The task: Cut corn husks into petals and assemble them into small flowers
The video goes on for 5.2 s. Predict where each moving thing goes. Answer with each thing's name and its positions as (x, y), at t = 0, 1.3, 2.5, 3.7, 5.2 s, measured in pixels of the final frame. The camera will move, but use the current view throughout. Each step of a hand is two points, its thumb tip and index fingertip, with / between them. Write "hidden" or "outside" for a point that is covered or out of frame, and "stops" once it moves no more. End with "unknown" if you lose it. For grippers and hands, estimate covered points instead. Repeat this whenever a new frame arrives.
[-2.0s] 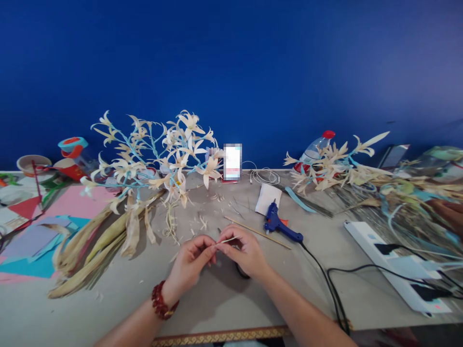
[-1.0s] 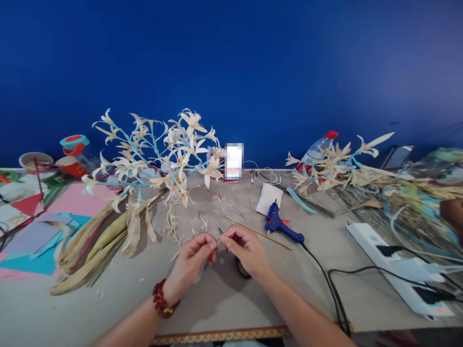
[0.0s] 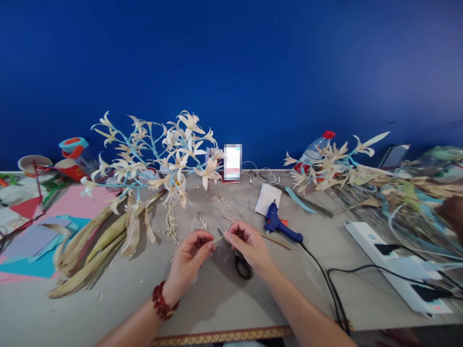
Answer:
right hand: (225, 233)/(229, 238) (217, 245)/(217, 250) (217, 244)/(218, 247) (220, 247)/(216, 247) (219, 241)/(223, 240)

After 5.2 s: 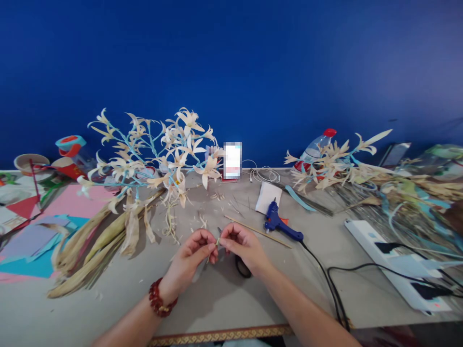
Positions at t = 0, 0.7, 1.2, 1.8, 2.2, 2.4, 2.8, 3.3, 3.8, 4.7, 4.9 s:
right hand: (219, 240)/(223, 240) (219, 241)/(221, 243) (222, 239)/(223, 240) (221, 238)/(223, 240) (221, 238)/(224, 240) (221, 238)/(224, 239) (221, 237)/(224, 239) (218, 242)/(215, 233) (218, 242)/(216, 245) stops

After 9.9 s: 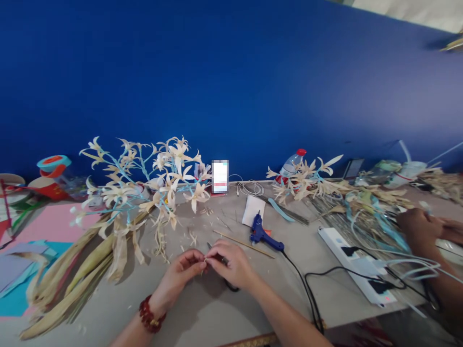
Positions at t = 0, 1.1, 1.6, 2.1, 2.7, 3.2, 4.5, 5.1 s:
left hand: (206, 262)/(206, 264) (200, 255)/(198, 259) (199, 254)/(199, 259) (203, 258)/(202, 263) (204, 258)/(202, 264) (203, 264)/(208, 265) (197, 256)/(199, 260) (201, 257)/(202, 253)

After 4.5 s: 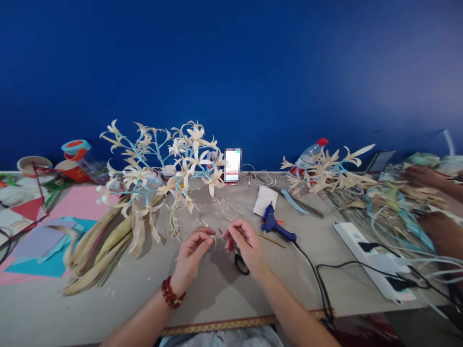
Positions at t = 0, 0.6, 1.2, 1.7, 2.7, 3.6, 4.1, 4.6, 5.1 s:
right hand: (230, 229)/(228, 233) (221, 239)/(220, 242) (217, 247)/(215, 250) (217, 246)/(216, 249) (216, 244)/(215, 249) (224, 242)/(223, 238) (222, 241)/(217, 241) (222, 246)/(216, 245) (220, 249)/(211, 238)

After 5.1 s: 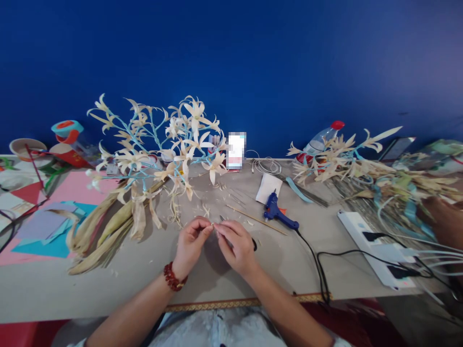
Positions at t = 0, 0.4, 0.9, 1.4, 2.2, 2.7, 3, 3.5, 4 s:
thin corn husk strip: (213, 225) (210, 222) (221, 237) (223, 248) (225, 239) (221, 234) (219, 234) (220, 237) (221, 248)
left hand: (212, 226)/(212, 228) (210, 225)/(211, 225) (220, 234)/(219, 237) (225, 245)/(224, 246) (225, 241)/(222, 242) (222, 234)/(220, 237) (220, 233)/(220, 236) (218, 231)/(222, 226) (221, 241)/(225, 240)
right hand: (221, 236)/(212, 226) (221, 238)/(210, 223) (226, 229)/(219, 229) (226, 243)/(222, 243) (227, 239)/(227, 235) (221, 233)/(222, 232) (221, 231)/(221, 232) (221, 235)/(224, 234) (221, 247)/(221, 243)

